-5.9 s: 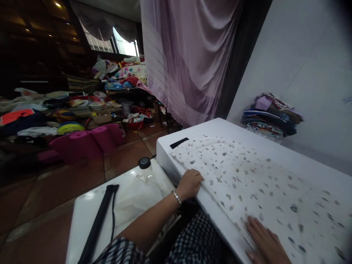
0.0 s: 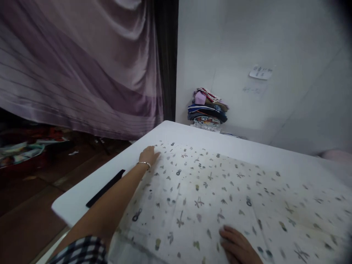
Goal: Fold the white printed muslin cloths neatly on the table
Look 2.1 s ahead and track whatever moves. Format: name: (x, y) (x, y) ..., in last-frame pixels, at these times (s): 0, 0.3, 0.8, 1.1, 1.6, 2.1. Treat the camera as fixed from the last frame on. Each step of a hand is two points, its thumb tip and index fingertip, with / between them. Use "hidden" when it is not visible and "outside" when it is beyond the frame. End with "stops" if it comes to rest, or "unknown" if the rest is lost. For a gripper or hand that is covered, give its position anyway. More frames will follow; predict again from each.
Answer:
white printed muslin cloth: (231, 202) (234, 209) (227, 206) (223, 201) (220, 199) (225, 206)
left hand: (159, 154)/(154, 150) (170, 163)/(165, 156) (182, 177)/(179, 165) stops

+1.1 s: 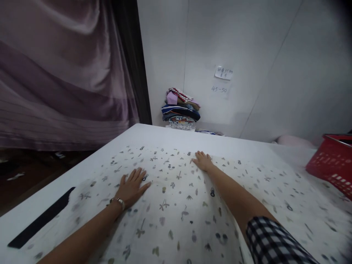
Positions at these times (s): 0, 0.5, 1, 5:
white printed muslin cloth: (193, 199) (189, 198) (193, 204) (191, 207)
right hand: (192, 159)/(195, 153) (199, 169)/(203, 160) (216, 179)/(221, 171) (330, 250)/(328, 225)

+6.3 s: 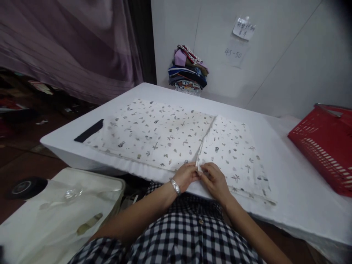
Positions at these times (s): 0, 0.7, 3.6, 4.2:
white printed muslin cloth: (184, 143) (180, 140) (149, 134) (140, 138)
left hand: (201, 169)/(203, 166) (199, 166)/(199, 168) (84, 138)/(88, 137) (80, 142)/(84, 142)
right hand: (202, 172)/(200, 169) (200, 173)/(195, 172) (142, 85)/(143, 82) (133, 97)/(135, 96)

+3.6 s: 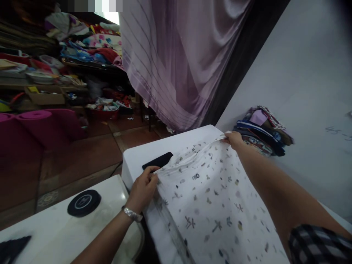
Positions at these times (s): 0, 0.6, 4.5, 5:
white printed muslin cloth: (215, 205) (197, 195) outside outside
left hand: (158, 176)/(159, 172) (151, 175)/(152, 173) (288, 207)/(274, 189) outside/(223, 225)
right hand: (222, 135)/(225, 133) (204, 138)/(205, 137) unknown

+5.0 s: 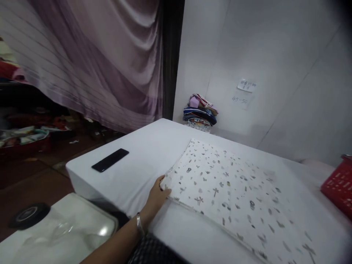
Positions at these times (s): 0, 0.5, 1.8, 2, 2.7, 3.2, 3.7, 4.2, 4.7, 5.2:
white printed muslin cloth: (228, 187) (222, 185) (213, 180) (205, 180) (206, 176) (204, 175) (203, 173) (205, 171) (204, 174) (203, 176)
left hand: (170, 189)/(165, 175) (168, 193)/(166, 179) (174, 193)/(176, 181) (172, 196)/(176, 182) (174, 198)/(178, 185) (176, 196)/(177, 186) (165, 186)/(168, 183) (164, 187)/(170, 181) (165, 187)/(167, 187) (164, 187)/(167, 183)

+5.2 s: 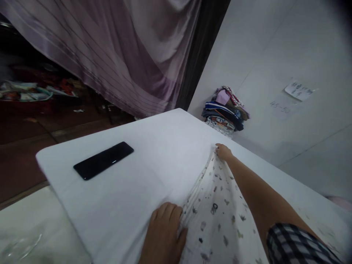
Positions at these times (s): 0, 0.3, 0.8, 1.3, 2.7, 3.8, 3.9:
white printed muslin cloth: (237, 216) (249, 224) (281, 251) (267, 253) outside (257, 233) (258, 232)
left hand: (180, 227)/(183, 218) (180, 225)/(184, 210) (186, 222)/(179, 222) (175, 211)/(165, 206) (201, 226)/(189, 205) (249, 170)/(249, 168) (249, 171)/(248, 169)
right hand: (219, 150)/(216, 145) (215, 161)/(216, 154) (204, 206)/(210, 186) outside/(242, 263) outside (319, 224)/(311, 216) (318, 224)/(310, 218)

